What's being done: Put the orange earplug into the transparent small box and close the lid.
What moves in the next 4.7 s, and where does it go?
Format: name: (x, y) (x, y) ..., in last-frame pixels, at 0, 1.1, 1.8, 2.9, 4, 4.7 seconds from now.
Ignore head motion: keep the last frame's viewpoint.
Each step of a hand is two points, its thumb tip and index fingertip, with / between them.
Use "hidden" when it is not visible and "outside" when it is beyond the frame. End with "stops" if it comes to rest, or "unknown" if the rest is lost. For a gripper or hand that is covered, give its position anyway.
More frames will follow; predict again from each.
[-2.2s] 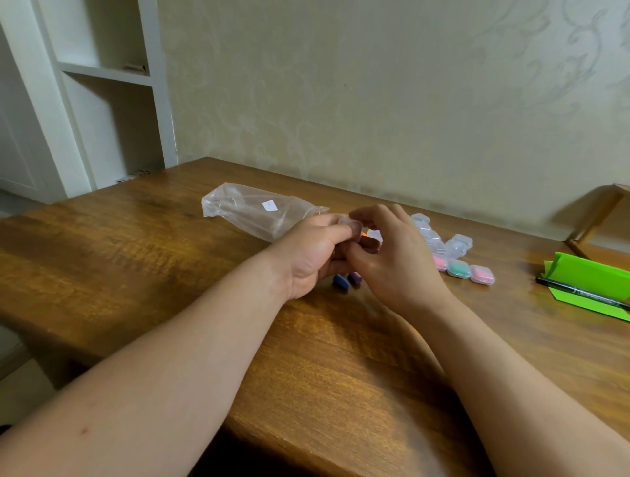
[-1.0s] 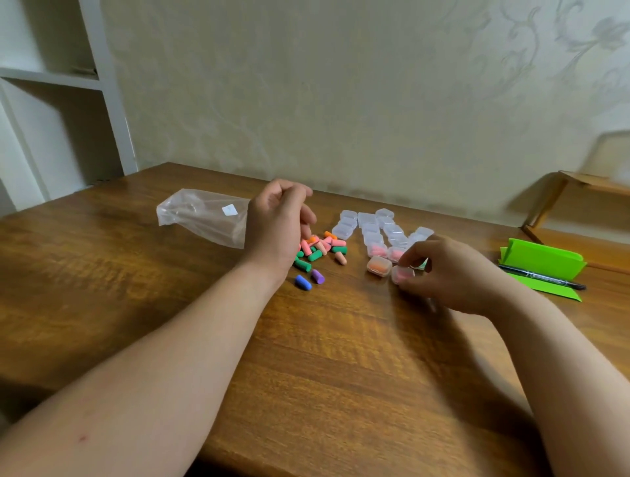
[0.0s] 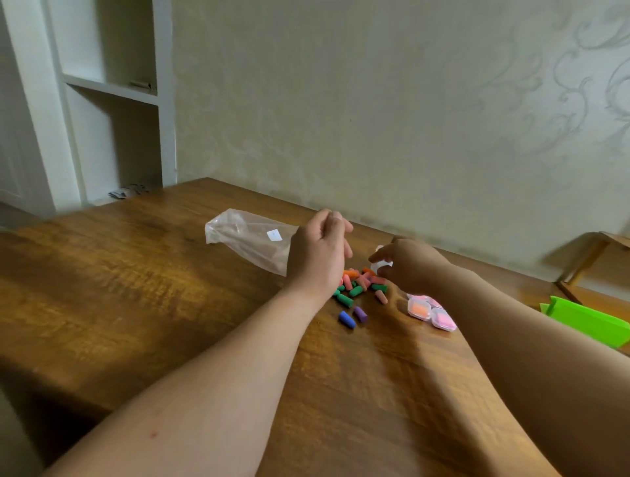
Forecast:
small transparent box: (382, 267) (403, 266) (408, 275) (401, 303) (346, 246) (348, 247)
left hand: (332, 213)/(349, 231) (399, 261)/(398, 256) (402, 279)/(406, 263) (404, 290)/(419, 301) (335, 220)/(360, 231) (338, 220)/(363, 232)
right hand: (379, 268)/(370, 255) (397, 274)/(396, 247) (409, 263)/(410, 259) (407, 261)/(395, 261) (372, 281)/(354, 271) (371, 285)/(370, 281)

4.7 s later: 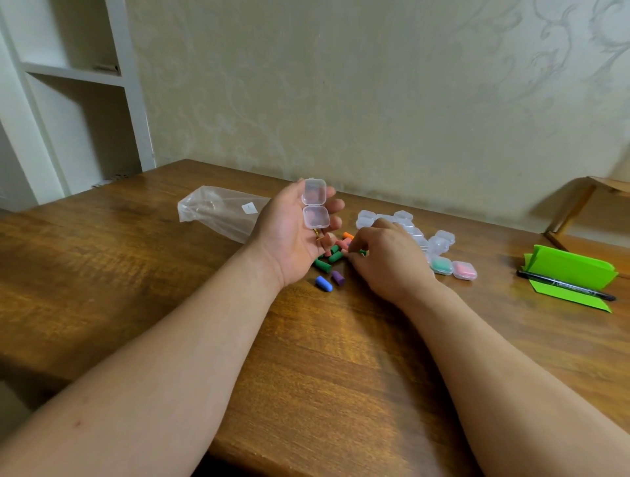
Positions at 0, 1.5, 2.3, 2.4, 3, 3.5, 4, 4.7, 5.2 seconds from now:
small transparent box: (315, 209) (326, 223) (332, 228) (333, 229) (329, 229) (340, 234) (324, 235) (343, 231) (414, 222)
pale orange earplug: hidden (326, 236) (331, 241) (332, 242) (329, 243) (337, 247) hidden hidden hidden
pale orange earplug: hidden hidden (355, 206) (343, 218) (329, 234) (339, 239) hidden hidden hidden
left hand: (306, 185)/(335, 195) (316, 197)/(348, 212) (324, 200)/(349, 216) (325, 201)/(350, 217) (326, 203)/(354, 219) (333, 199)/(369, 227) (322, 196)/(353, 223) (348, 228)/(359, 228) (366, 214)/(367, 217)
right hand: (349, 249)/(349, 245) (364, 248)/(371, 241) (361, 208)/(366, 203) (350, 218)/(348, 214) (330, 233)/(331, 225) (370, 201)/(353, 220) (327, 231)/(330, 229) (340, 242)/(342, 208) (408, 227)/(408, 212)

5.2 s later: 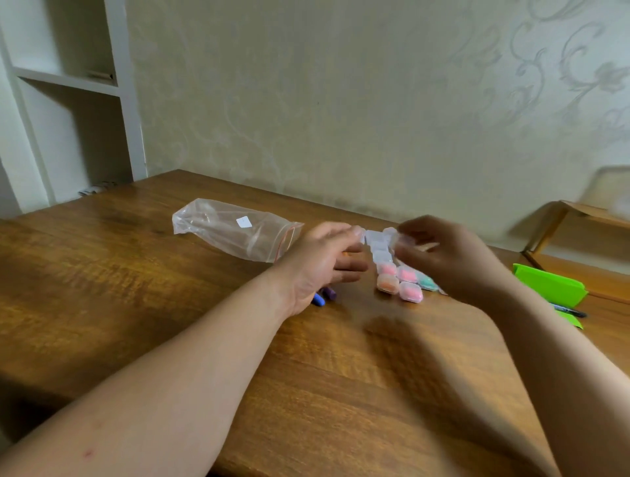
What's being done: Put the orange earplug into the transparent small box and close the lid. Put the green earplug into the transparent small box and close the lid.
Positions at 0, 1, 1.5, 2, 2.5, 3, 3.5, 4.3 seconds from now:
small transparent box: (404, 241) (435, 299) stops
small transparent box: (425, 262) (425, 262) (424, 258) (394, 238) (381, 266) (369, 292) (358, 317) (377, 248)
left hand: (358, 232)/(359, 234) (344, 220)/(354, 224) (340, 225)/(354, 223) (365, 230)/(371, 234) (350, 247)/(357, 239) (305, 222)/(319, 219) (298, 215)/(310, 212) (376, 254)/(375, 243)
right hand: (397, 245)/(397, 230) (439, 255)/(435, 246) (417, 234)/(418, 247) (386, 246)/(384, 241) (351, 337)/(367, 328) (327, 293)/(335, 308) (351, 279)/(354, 273) (381, 260)/(386, 232)

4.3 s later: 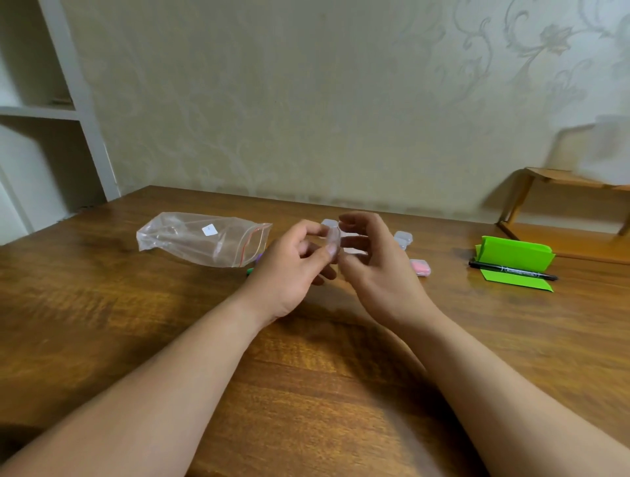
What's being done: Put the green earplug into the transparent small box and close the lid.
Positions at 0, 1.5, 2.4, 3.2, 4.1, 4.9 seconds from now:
small transparent box: (333, 239) (329, 245) (332, 263) (253, 222) (269, 233) (250, 226)
green earplug: hidden hidden hidden (295, 269) (311, 227) (255, 237)
left hand: (334, 245)/(333, 234) (330, 249)/(332, 239) (334, 282)/(353, 265) (238, 205)/(270, 212) (253, 212)/(287, 222) (235, 207)/(270, 214)
right hand: (338, 250)/(341, 222) (332, 236)/(338, 247) (348, 228)/(340, 237) (321, 241)/(312, 239) (319, 227)/(319, 227) (308, 236)/(303, 234)

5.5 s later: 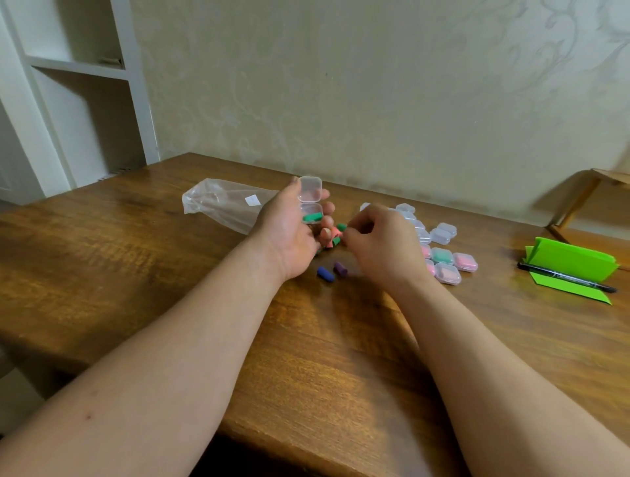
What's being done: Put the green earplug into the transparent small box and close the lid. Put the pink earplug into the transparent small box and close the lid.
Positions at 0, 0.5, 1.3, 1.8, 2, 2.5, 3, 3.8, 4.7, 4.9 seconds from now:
small transparent box: (311, 205) (331, 215) (327, 220) (338, 222) (337, 223) (355, 221) (478, 248) (475, 278) stops
small transparent box: hidden hidden hidden hidden hidden hidden (428, 236) (428, 236) (401, 210) (369, 212)
green earplug: (312, 217) (330, 230) (327, 227) (338, 228) (337, 229) hidden hidden hidden hidden hidden
green earplug: (342, 227) (330, 217) (327, 220) (340, 222) (339, 224) hidden hidden hidden hidden hidden
left hand: (296, 183)/(328, 197) (320, 190)/(349, 211) (311, 180)/(355, 209) (344, 215)/(350, 208) (339, 217)/(350, 209) (356, 214)/(368, 215) (381, 225)/(386, 218) (374, 213)/(381, 220) (368, 207)/(371, 208) (387, 217)/(382, 203)
right hand: (353, 229)/(349, 228) (347, 218)/(337, 213) (340, 204)/(332, 208) (334, 235)/(346, 181) (332, 237)/(342, 187) (347, 227)/(346, 207) (466, 259)/(472, 240) (468, 255)/(475, 245) (408, 202)/(394, 192) (386, 207)/(376, 207)

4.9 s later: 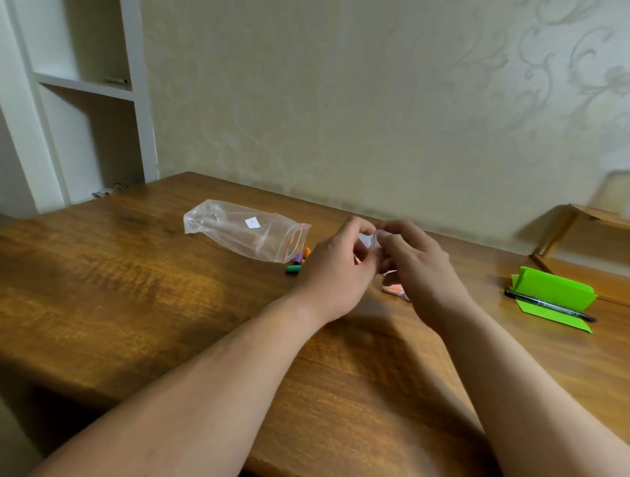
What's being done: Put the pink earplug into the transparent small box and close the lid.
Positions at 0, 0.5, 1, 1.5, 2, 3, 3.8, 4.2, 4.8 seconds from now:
small transparent box: (367, 240) (378, 241) (378, 241) (377, 246) (376, 249) (377, 273) (326, 222) (302, 222) (301, 225)
left hand: (383, 245)/(379, 232) (378, 258)/(379, 236) (372, 249)/(374, 241) (382, 254)/(377, 245) (378, 254)/(384, 247) (372, 294)/(390, 274) (311, 206)/(342, 223) (294, 204)/(317, 222) (297, 207)/(317, 222)
right hand: (383, 235)/(372, 234) (384, 244)/(386, 237) (376, 253)/(379, 234) (384, 241)/(381, 242) (382, 245)/(381, 256) (388, 238)/(379, 248) (378, 217)/(369, 229) (359, 240)/(350, 238) (338, 262)/(327, 258)

